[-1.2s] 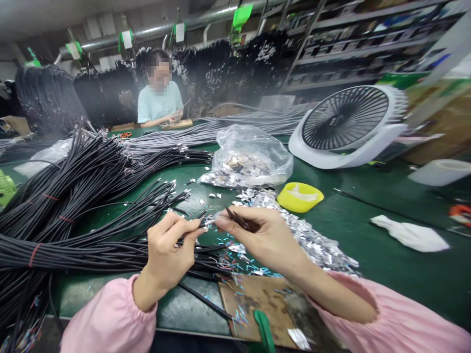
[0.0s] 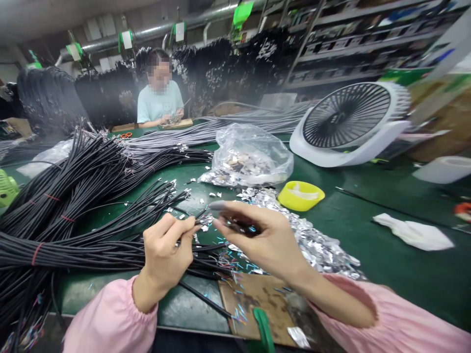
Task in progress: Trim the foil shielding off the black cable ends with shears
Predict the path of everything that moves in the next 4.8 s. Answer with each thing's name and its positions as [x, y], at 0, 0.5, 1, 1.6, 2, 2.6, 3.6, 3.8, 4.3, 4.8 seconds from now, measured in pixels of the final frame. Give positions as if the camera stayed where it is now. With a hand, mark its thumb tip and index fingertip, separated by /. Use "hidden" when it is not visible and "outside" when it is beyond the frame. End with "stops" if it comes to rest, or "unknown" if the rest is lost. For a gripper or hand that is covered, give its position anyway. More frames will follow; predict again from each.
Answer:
small dark shears: [241, 225] [223, 230] [225, 224] [228, 218] [233, 219] [224, 260] [216, 219] [215, 212] [232, 226] [235, 227]
black cable: [196, 220] [196, 222] [197, 221] [196, 221] [195, 227] [199, 238] [199, 224] [192, 225] [195, 220] [195, 222]
left hand: [194, 227]/[198, 226] [186, 230]/[194, 226] [189, 228]/[194, 229] [195, 228]/[196, 244] [195, 227]/[199, 227] [206, 234]/[199, 258] [205, 231]/[205, 229] [198, 228]/[200, 212] [197, 223]/[198, 213] [187, 228]/[198, 237]
right hand: [215, 219]/[210, 211] [213, 226]/[213, 219] [224, 229]/[211, 221] [203, 218]/[210, 233] [209, 224]/[208, 229] [224, 237]/[208, 241] unknown

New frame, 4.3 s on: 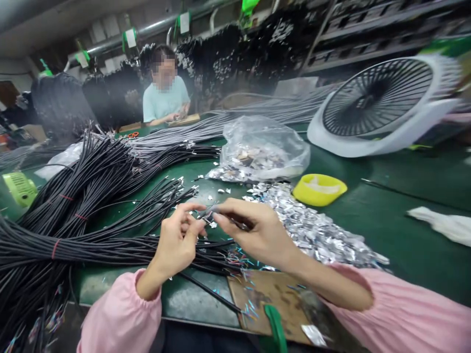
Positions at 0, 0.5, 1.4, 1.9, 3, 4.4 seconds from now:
small dark shears: [239, 222] [242, 223] [244, 229] [242, 230] [242, 231] [252, 199]
black cable: [202, 216] [201, 218] [196, 224] [196, 227] [197, 223] [197, 228]
left hand: [204, 219]/[205, 209] [194, 224]/[204, 233] [195, 231]/[214, 234] [195, 232]/[217, 234] [208, 223]/[194, 244] [206, 226]/[209, 243]
right hand: [215, 213]/[212, 221] [213, 213]/[203, 208] [213, 218]/[204, 226] [213, 218]/[204, 227] [211, 218]/[204, 228] [228, 194]/[232, 205]

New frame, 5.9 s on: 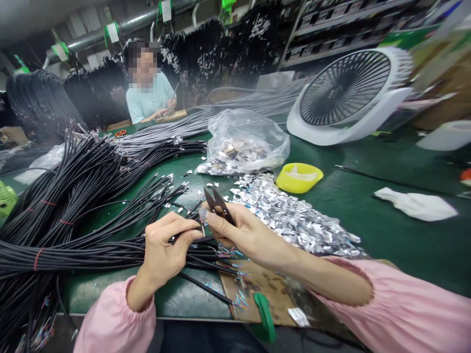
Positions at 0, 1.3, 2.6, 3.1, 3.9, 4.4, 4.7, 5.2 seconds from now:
small dark shears: [220, 208] [238, 225] [237, 218] [244, 221] [240, 219] [236, 220] [226, 217] [234, 224]
black cable: [191, 230] [188, 226] [189, 225] [192, 224] [195, 226] [197, 219] [193, 221] [191, 220]
left hand: [197, 227]/[203, 232] [196, 225]/[199, 232] [196, 225]/[199, 231] [193, 225]/[198, 232] [194, 230]/[201, 240] [192, 225]/[202, 213] [192, 227]/[202, 222] [185, 227]/[193, 241]
right hand: [200, 210]/[213, 222] [215, 217]/[203, 218] [211, 215]/[210, 218] [218, 213]/[216, 222] [210, 216]/[216, 229] [213, 217]/[213, 226] [205, 216]/[205, 228] [207, 217]/[194, 225]

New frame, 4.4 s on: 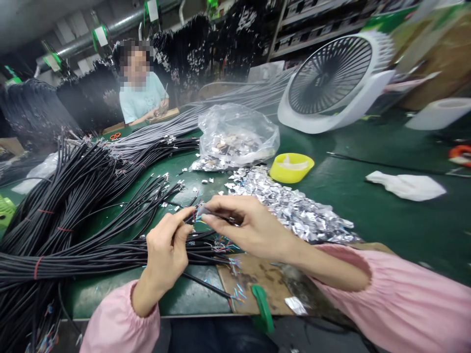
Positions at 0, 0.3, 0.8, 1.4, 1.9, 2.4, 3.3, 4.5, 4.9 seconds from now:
small dark shears: [227, 217] [217, 214] [225, 221] [223, 224] [223, 223] [224, 223] [211, 207] [220, 180] [221, 201]
black cable: [190, 218] [186, 220] [183, 219] [183, 219] [179, 219] [179, 222] [182, 226] [180, 219] [180, 218]
left hand: [186, 225]/[195, 212] [186, 226]/[196, 221] [178, 227]/[187, 240] [181, 227]/[191, 235] [179, 222]/[182, 221] [183, 225]/[179, 244] [188, 223]/[194, 231] [187, 217]/[190, 237] [186, 217]/[189, 237]
right hand: [205, 215]/[205, 224] [196, 214]/[198, 226] [198, 215]/[187, 225] [197, 215]/[190, 227] [197, 213]/[188, 217] [197, 213]/[192, 227] [187, 226]/[201, 223] [194, 191]/[205, 195] [193, 206]/[199, 214]

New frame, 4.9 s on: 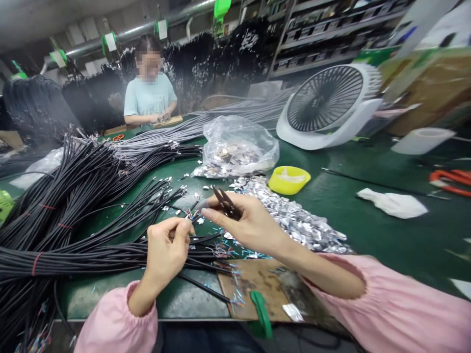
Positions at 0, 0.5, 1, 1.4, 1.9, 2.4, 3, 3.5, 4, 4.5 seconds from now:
small dark shears: [227, 205] [230, 213] [232, 205] [234, 204] [231, 210] [234, 218] [251, 181] [243, 193] [249, 213] [252, 210]
black cable: [185, 220] [187, 221] [188, 219] [189, 225] [189, 226] [192, 228] hidden hidden hidden hidden
black cable: hidden hidden hidden hidden hidden hidden [166, 204] [181, 189] [202, 199] [202, 201]
left hand: [191, 218]/[193, 239] [192, 217]/[193, 240] [193, 220]/[193, 229] [195, 227]/[196, 232] [196, 226]/[195, 231] [198, 230]/[196, 234] [162, 213]/[165, 212] [180, 194]/[179, 191] [200, 202]/[204, 201] [199, 204]/[202, 202]
right hand: [200, 208]/[204, 217] [207, 212]/[202, 219] [208, 210]/[207, 220] [207, 214]/[207, 223] [210, 220]/[208, 226] [211, 221]/[212, 235] [231, 177]/[228, 202] [221, 186]/[217, 193] [219, 204]/[214, 211] [224, 198]/[208, 199]

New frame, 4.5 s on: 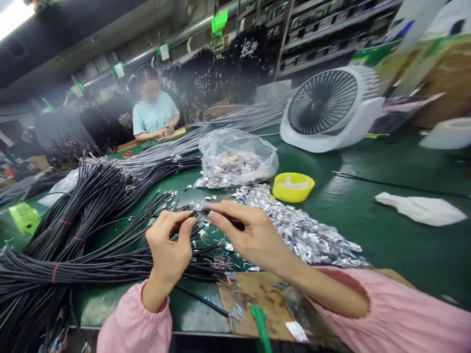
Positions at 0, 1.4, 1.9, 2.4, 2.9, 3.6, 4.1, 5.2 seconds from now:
small dark shears: [234, 224] [235, 238] [231, 216] [230, 218] [236, 219] [235, 225] [232, 219] [237, 231]
black cable: [191, 215] [200, 234] [192, 225] [197, 229] [194, 225] [195, 228] [191, 221] [190, 226]
left hand: [189, 218]/[193, 216] [205, 234]/[209, 242] [189, 222]/[194, 227] [202, 224]/[200, 249] [196, 219]/[200, 227] [201, 230]/[201, 234] [192, 224]/[199, 229] [187, 230]/[192, 232]
right hand: [208, 212]/[197, 213] [218, 229]/[208, 238] [206, 219]/[210, 224] [206, 223]/[213, 232] [229, 216]/[210, 217] [211, 221]/[214, 233] [211, 218]/[201, 213] [211, 222]/[200, 226]

